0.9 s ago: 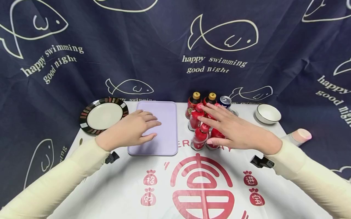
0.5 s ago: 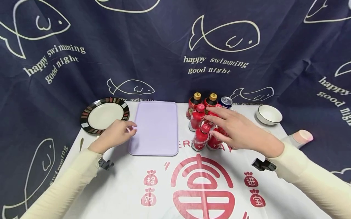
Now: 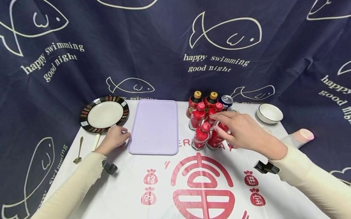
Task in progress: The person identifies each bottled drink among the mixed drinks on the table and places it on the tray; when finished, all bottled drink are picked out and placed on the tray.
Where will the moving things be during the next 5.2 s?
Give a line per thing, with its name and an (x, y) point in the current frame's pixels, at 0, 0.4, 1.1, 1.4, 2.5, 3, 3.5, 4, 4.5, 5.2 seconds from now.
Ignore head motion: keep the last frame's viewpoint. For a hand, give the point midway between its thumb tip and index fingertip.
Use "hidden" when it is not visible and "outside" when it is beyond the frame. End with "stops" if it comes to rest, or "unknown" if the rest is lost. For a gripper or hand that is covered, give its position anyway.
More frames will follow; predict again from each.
small red bottle with red cap: (217, 137) (217, 137) (217, 137) (217, 137) (218, 134) (218, 135) (221, 143) (200, 149) (159, 116) (146, 99)
right hand: (216, 125) (218, 127) (230, 126) (229, 128) (223, 130) (224, 131) (227, 138) (205, 143) (163, 109) (148, 91)

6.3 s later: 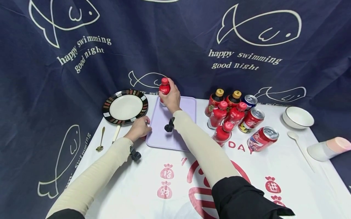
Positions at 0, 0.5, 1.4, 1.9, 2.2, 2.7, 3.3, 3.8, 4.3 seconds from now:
small red bottle with red cap: (223, 134) (223, 134) (223, 134) (223, 134) (224, 135) (224, 135) (223, 135) (210, 128) (190, 104)
right hand: (166, 85) (173, 94) (207, 126) (238, 120) (231, 127) (228, 130) (228, 129) (214, 121) (193, 96)

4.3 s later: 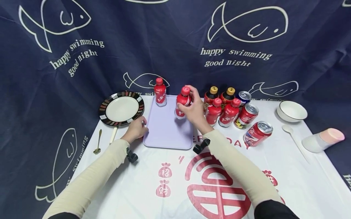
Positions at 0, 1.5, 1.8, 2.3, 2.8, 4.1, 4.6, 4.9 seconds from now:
small red bottle with red cap: (183, 102) (177, 92) stops
right hand: (186, 95) (179, 85) (182, 89) (184, 102) (203, 107) (237, 106) stops

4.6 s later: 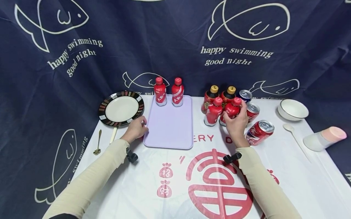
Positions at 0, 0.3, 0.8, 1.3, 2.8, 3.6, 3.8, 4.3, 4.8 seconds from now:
small red bottle with red cap: (231, 111) (232, 111) (233, 114) (229, 117) (160, 103) (156, 103) stops
right hand: (236, 105) (236, 105) (239, 108) (234, 112) (162, 96) (157, 98) (157, 98) (184, 101) (223, 99)

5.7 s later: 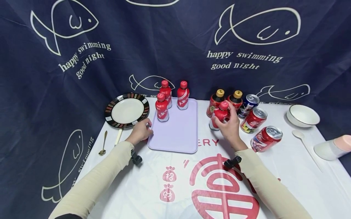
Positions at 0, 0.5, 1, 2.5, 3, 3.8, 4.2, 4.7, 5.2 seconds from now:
small red bottle with red cap: (219, 116) (219, 116) (216, 111) (184, 108) stops
right hand: (224, 109) (225, 109) (221, 104) (186, 101) (185, 102) (197, 107) (221, 99) (244, 93) (241, 95)

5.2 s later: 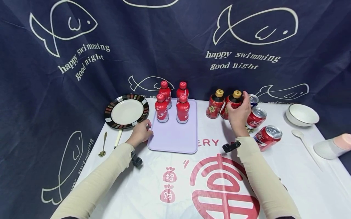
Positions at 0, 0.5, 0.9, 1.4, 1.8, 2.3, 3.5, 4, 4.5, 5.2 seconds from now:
dark tea bottle with yellow cap and red label: (232, 104) (232, 104) (232, 104) (232, 108) (225, 115) (208, 122) (163, 124) (159, 123) stops
right hand: (241, 96) (238, 96) (237, 96) (239, 100) (231, 106) (213, 114) (164, 117) (160, 117) stops

